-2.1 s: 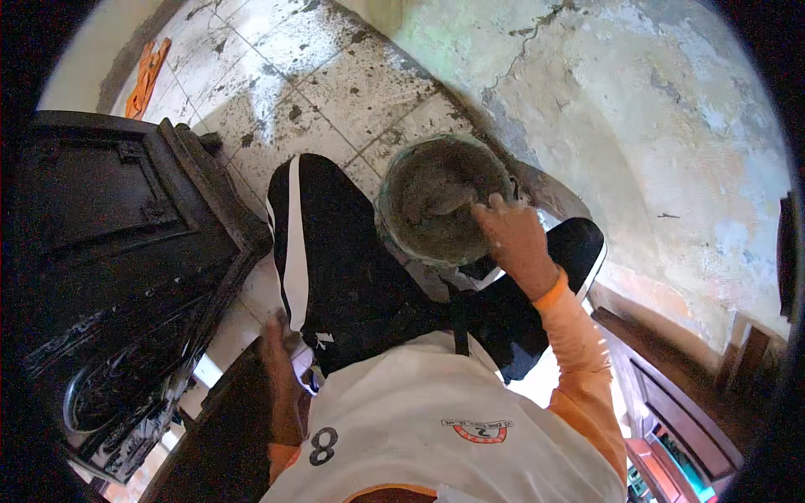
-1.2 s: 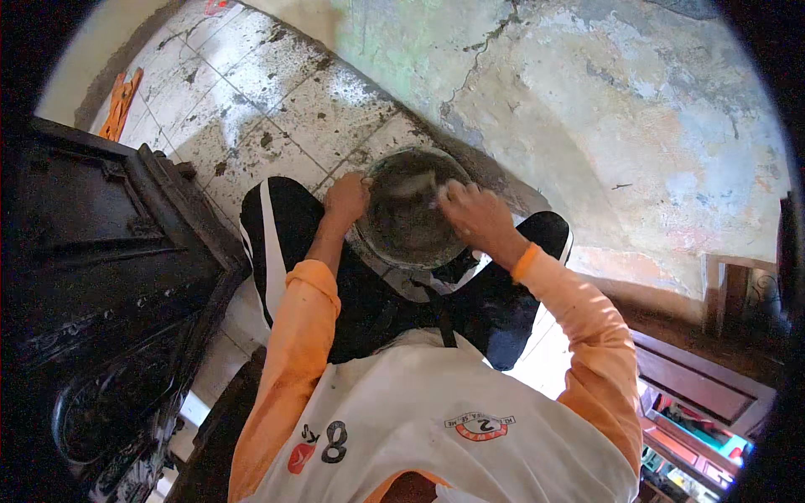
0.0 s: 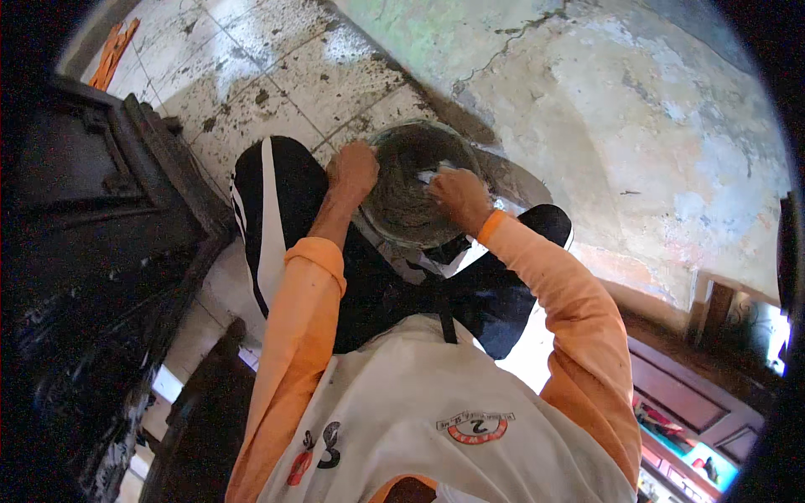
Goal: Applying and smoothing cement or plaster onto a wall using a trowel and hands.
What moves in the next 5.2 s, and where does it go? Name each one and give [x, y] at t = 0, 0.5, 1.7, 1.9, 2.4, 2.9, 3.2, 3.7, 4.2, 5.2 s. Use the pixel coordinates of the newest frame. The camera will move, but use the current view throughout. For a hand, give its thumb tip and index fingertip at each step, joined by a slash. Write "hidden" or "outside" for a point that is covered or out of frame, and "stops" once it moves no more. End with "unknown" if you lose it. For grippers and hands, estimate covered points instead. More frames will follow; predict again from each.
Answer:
pointed trowel with wooden handle: [425, 177] [446, 215] [416, 209] [434, 215] [432, 230] [447, 208] [450, 176] [440, 181] [429, 204] [427, 200]
left hand: [371, 158]/[361, 158] [385, 170]/[378, 170] [380, 160]/[365, 168] [381, 160]/[366, 168] [381, 164]/[367, 165] [389, 162]/[377, 164] [379, 164]/[367, 170] [380, 164]/[370, 170] [377, 163]/[363, 173] [387, 159]/[373, 164]
right hand: [436, 190]/[437, 185] [453, 235]/[452, 218] [434, 234]/[429, 221] [459, 237]/[449, 220] [459, 243]/[446, 237] [471, 221]/[464, 215] [482, 201]/[471, 182] [459, 219]/[451, 198] [443, 233]/[443, 224] [437, 214]/[439, 209]

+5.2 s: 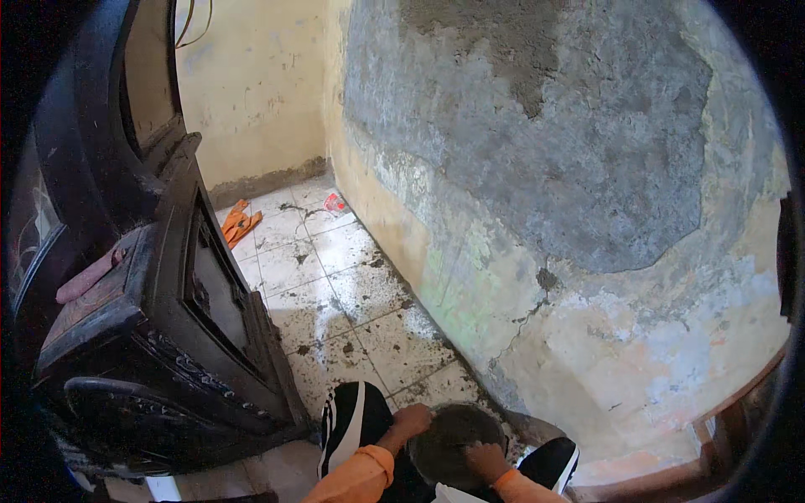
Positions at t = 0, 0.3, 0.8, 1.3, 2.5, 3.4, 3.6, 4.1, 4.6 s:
left hand: [432, 415]/[420, 418] [425, 414]/[414, 418] [430, 415]/[417, 417] [432, 414]/[419, 402] [566, 8]/outside outside outside outside outside

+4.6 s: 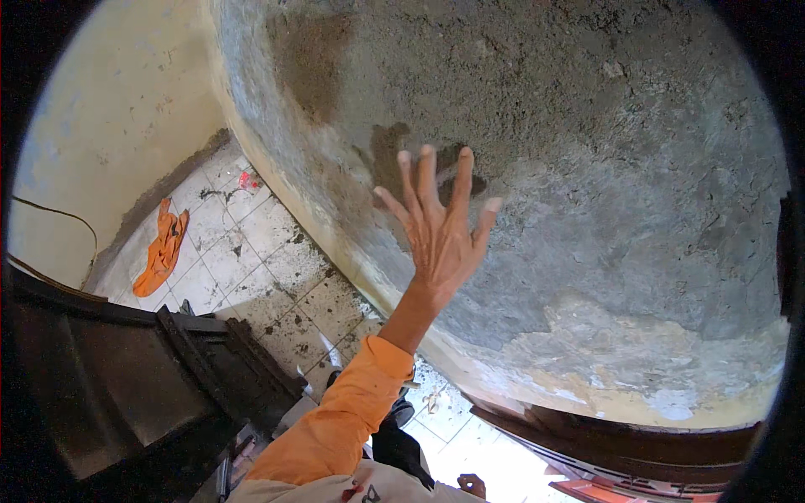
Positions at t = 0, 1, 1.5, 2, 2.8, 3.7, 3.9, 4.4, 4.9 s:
pointed trowel with wooden handle: [416, 392] [416, 392] [416, 392] [416, 392] [361, 382] [370, 388] [373, 384] [408, 391] [485, 287]
left hand: [485, 199]/[465, 155] [468, 200]/[441, 156] [516, 225]/[476, 160] [325, 337]/[326, 341] [359, 395]/[355, 389] [364, 389]/[363, 383] [359, 394]/[358, 386] [354, 397]/[349, 387] [334, 393]/[330, 379]
right hand: [456, 479]/[460, 477] [453, 475]/[452, 474] [467, 473]/[465, 475] [422, 427]/[426, 422] [400, 394]/[401, 385] [403, 391]/[403, 395] [401, 390]/[398, 395] [438, 393]/[443, 382] [483, 346]/[480, 325]

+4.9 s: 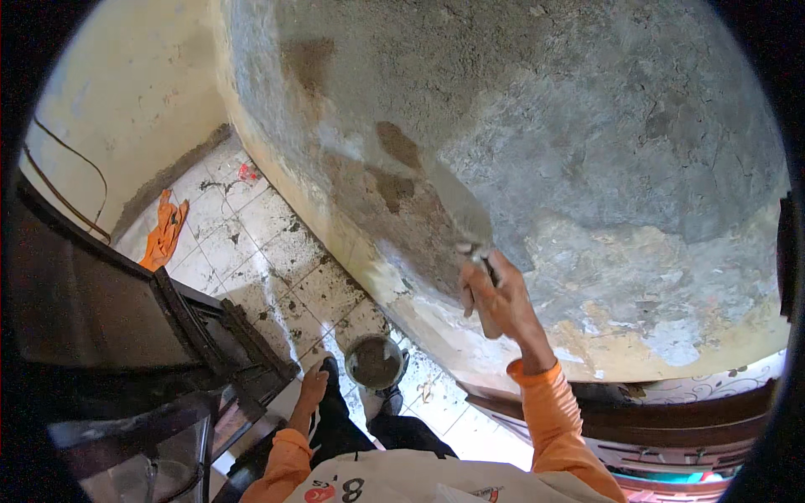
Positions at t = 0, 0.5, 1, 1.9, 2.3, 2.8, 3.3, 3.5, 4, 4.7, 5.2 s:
pointed trowel with wooden handle: [468, 239] [452, 175] [457, 157] [456, 180] [444, 156] [493, 193] [427, 164] [430, 188] [471, 181] [423, 168] [447, 165]
left hand: [326, 372]/[321, 360] [317, 376]/[311, 365] [311, 379]/[307, 363] [330, 363]/[320, 358] [317, 374]/[307, 358] [326, 372]/[312, 357] [316, 374]/[300, 352] [320, 369]/[305, 346] [322, 368]/[310, 352] [311, 364]/[298, 347] [325, 367]/[314, 352]
right hand: [464, 272]/[462, 258] [457, 185]/[438, 188] [480, 180]/[452, 181] [452, 205]/[436, 210] [448, 179]/[429, 189] [486, 223]/[467, 229] [435, 190]/[418, 201] [433, 213]/[419, 221] [469, 208]/[452, 215] [427, 187]/[410, 198] [451, 191]/[431, 203]

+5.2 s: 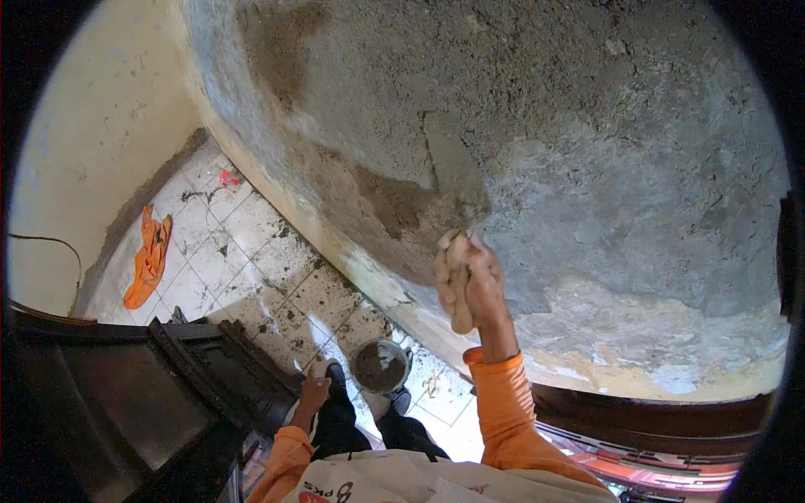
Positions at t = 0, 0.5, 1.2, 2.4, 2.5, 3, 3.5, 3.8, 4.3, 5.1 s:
pointed trowel with wooden handle: [462, 201] [479, 221] [464, 206] [497, 391] [496, 388] [497, 384] [491, 384] [493, 386] [486, 363] [488, 365]
left hand: [332, 382]/[318, 366] [332, 382]/[320, 367] [325, 380]/[321, 378] [478, 170]/[418, 119] [495, 175]/[441, 118] [504, 198]/[451, 129] [484, 186]/[431, 123] [473, 186]/[418, 125] [504, 195]/[454, 131] [513, 199]/[478, 133]
right hand: [468, 236]/[443, 244] [479, 269]/[464, 270] [465, 248]/[448, 252] [491, 412]/[485, 411] [491, 408]/[484, 409] [490, 404]/[485, 409] [485, 405]/[482, 409] [485, 407]/[482, 412] [483, 391]/[477, 393] [485, 396]/[474, 390]

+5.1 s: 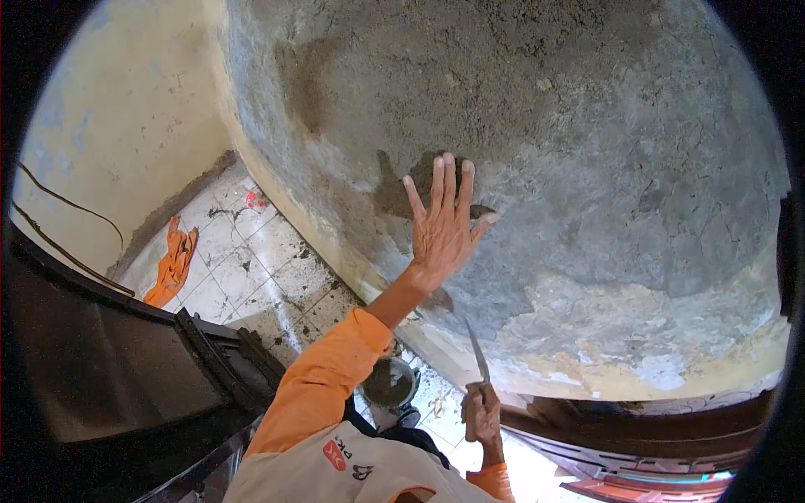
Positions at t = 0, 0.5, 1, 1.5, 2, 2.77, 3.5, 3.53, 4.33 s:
pointed trowel with wooden handle: [482, 367] [509, 347] [449, 228] [484, 254] [434, 212] [472, 245] [468, 226] [465, 214] [457, 158]
left hand: [493, 215]/[463, 164] [473, 260]/[458, 215] [380, 336]/[364, 310] [380, 347]/[364, 320] [381, 349]/[364, 325] [382, 352]/[367, 327] [387, 373]/[372, 349] [388, 374]/[374, 350] [389, 378]/[376, 357]
right hand: [477, 394]/[469, 391] [499, 364]/[490, 355] [454, 240]/[435, 259] [488, 271]/[461, 283] [443, 229]/[426, 251] [475, 264]/[458, 281] [517, 277]/[500, 244] [517, 267]/[499, 234] [523, 185]/[487, 159]

